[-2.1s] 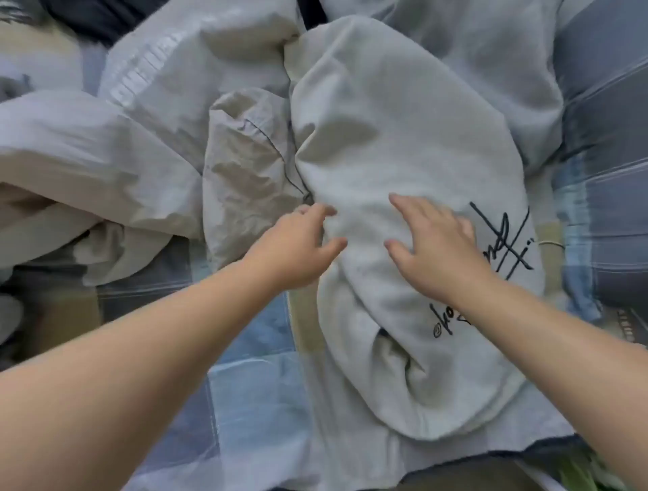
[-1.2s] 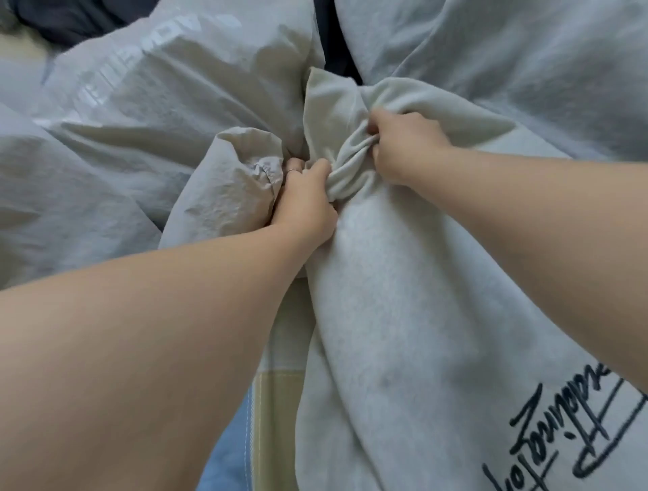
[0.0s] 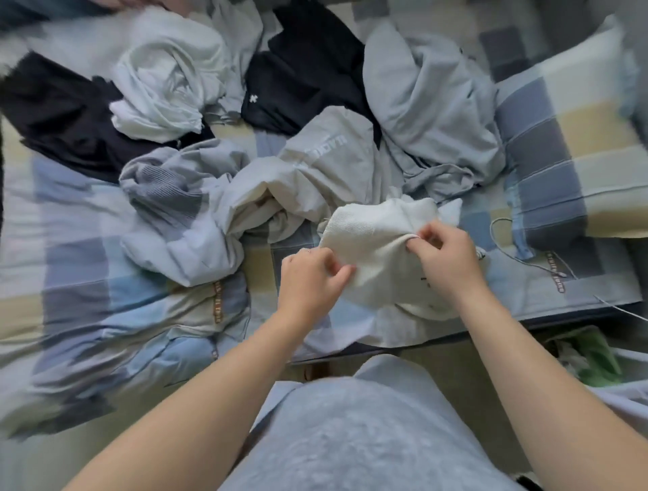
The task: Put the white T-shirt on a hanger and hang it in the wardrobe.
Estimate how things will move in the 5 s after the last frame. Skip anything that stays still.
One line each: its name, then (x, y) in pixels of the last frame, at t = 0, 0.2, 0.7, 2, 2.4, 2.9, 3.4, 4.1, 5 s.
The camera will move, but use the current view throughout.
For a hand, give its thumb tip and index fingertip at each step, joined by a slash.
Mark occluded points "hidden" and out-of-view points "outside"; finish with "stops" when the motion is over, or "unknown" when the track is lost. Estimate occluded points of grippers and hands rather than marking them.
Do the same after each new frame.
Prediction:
white T-shirt with black lettering and red label: (385, 253) (346, 263) (79, 333) (126, 355) (218, 343) (196, 379) (173, 336) (248, 344) (232, 309)
left hand: (351, 267)/(336, 278) (286, 234)/(272, 230) outside outside (132, 221)/(129, 211) (163, 230)/(144, 265) outside (267, 273)/(250, 174) (194, 193)/(169, 146)
right hand: (407, 237)/(417, 251) (368, 207)/(382, 223) (242, 135)/(241, 142) (304, 305)/(311, 300) (300, 254)/(314, 251) (213, 266)/(249, 271) (283, 270)/(291, 268) (196, 226)/(184, 239) (290, 208)/(295, 223)

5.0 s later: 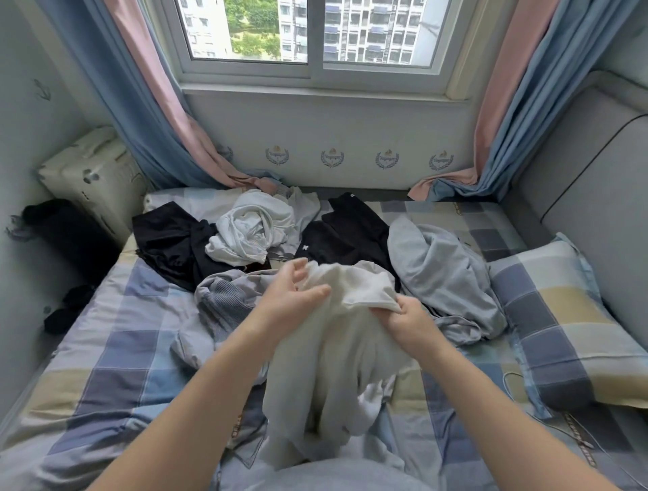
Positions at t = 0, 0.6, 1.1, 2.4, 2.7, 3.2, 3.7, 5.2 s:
white T-shirt with black lettering and red label: (329, 359) (365, 340) (331, 360) (352, 379) (342, 364) (311, 346) (346, 358) (317, 354)
left hand: (327, 286)/(313, 264) (337, 331)/(323, 330) (315, 280)/(331, 285) (389, 347)/(373, 305) (349, 324)/(356, 297) (321, 290)/(331, 272) (327, 304)/(308, 272) (282, 268)/(294, 272)
right hand: (368, 306)/(368, 316) (392, 234)/(378, 235) (391, 285)/(401, 259) (370, 299)/(367, 298) (367, 294)/(359, 289) (344, 349)/(342, 346) (381, 287)/(363, 295) (382, 322)/(375, 333)

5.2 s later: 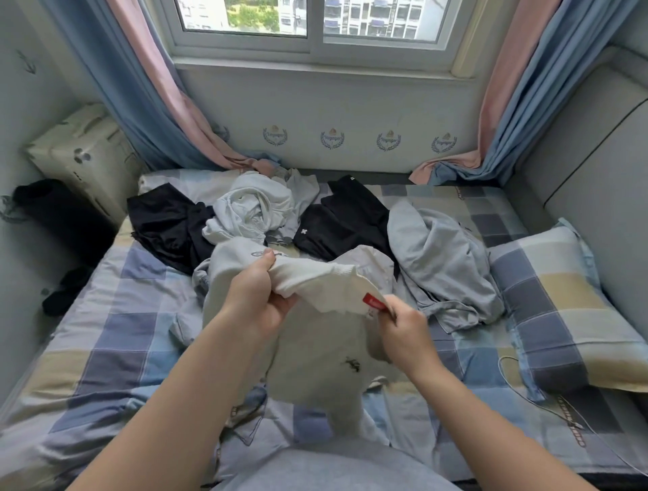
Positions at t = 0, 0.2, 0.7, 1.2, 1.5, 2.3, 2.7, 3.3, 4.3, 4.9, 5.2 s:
white T-shirt with black lettering and red label: (314, 339) (331, 344) (368, 368) (347, 391) (379, 402) outside hidden hidden hidden hidden hidden
left hand: (277, 251)/(290, 256) (279, 272)/(290, 270) (352, 319)/(351, 315) (283, 328)/(297, 331) (319, 332)/(325, 337) outside unknown
right hand: (380, 307)/(373, 318) (404, 287)/(387, 277) (378, 277)/(360, 274) (434, 368)/(420, 363) (482, 415)/(478, 425) unknown

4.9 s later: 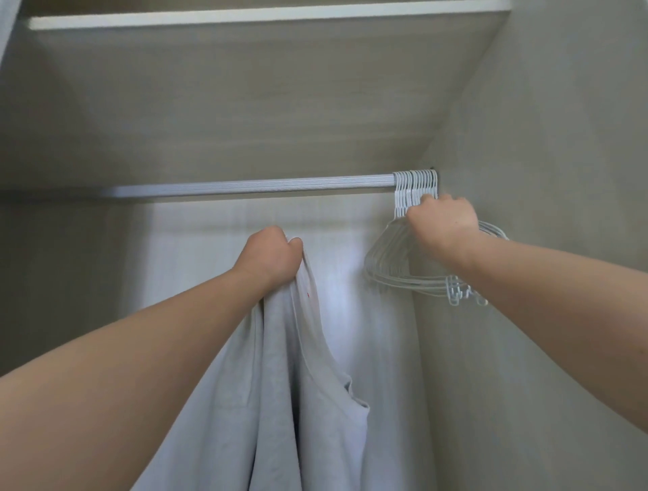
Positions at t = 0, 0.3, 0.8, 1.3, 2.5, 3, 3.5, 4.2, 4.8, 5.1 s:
white T-shirt with black lettering and red label: (278, 390) (268, 395) (256, 400) (199, 482) hidden hidden hidden hidden hidden hidden
white wire hanger: (415, 248) (408, 236) (390, 213) (488, 244) hidden hidden hidden hidden hidden hidden
left hand: (286, 236)/(279, 253) (270, 234)/(262, 251) (247, 190)/(237, 211) (157, 84)/(160, 114) unknown
right hand: (432, 221)/(420, 212) (435, 212)/(428, 200) (428, 186)/(422, 183) (486, 116)/(503, 135) unknown

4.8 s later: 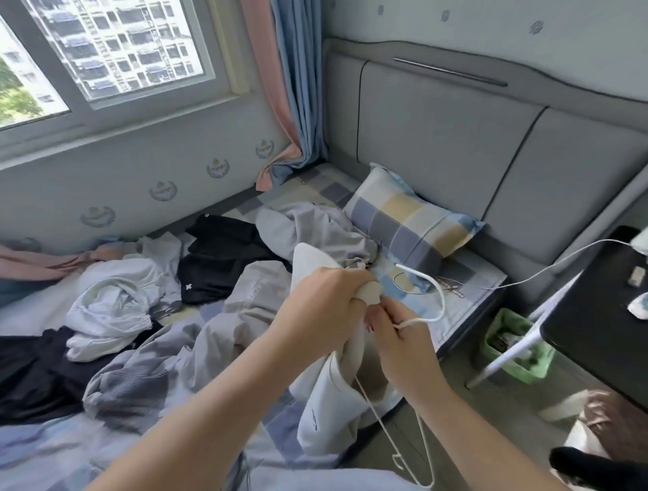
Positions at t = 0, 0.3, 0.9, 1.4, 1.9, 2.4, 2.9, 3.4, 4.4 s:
white T-shirt with black lettering and red label: (329, 380) (326, 381) (297, 354) (300, 379) (291, 370) (290, 367) (295, 371) (315, 364) (333, 373)
white wire hanger: (375, 349) (361, 345) (374, 322) (353, 320) (322, 279) (299, 268) (295, 285) (316, 311) (372, 306)
left hand: (349, 296)/(371, 300) (343, 302)/(356, 311) (307, 286)/(296, 290) (342, 323)/(319, 321) (307, 288)/(283, 306) (291, 279)/(270, 302) (282, 295)/(265, 309) (307, 320)/(277, 332) (256, 291)/(268, 288)
right hand: (372, 305)/(365, 321) (352, 312)/(352, 334) (366, 268)/(380, 307) (352, 273)/(370, 316) (347, 314)/(346, 293) (332, 334)/(326, 334) (371, 353)/(380, 364) (365, 302)/(359, 306) (362, 271)/(353, 292)

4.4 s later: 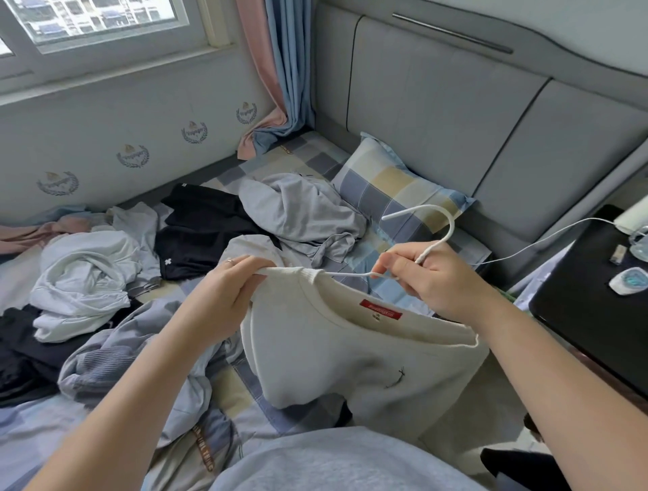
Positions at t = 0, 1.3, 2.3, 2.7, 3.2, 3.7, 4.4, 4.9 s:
white T-shirt with black lettering and red label: (349, 359) (360, 365) (352, 336) (362, 345) (454, 406) outside hidden hidden
white wire hanger: (390, 289) (379, 294) (347, 256) (379, 269) (554, 372) outside hidden hidden
left hand: (258, 271)/(270, 267) (308, 286)/(312, 284) (270, 266)/(279, 261) (305, 258)/(312, 256) (458, 312)/(469, 311) outside unknown
right hand: (386, 252)/(373, 274) (367, 272)/(366, 288) (438, 286)/(457, 279) (453, 297)/(451, 315) (616, 439)/(596, 467) outside unknown

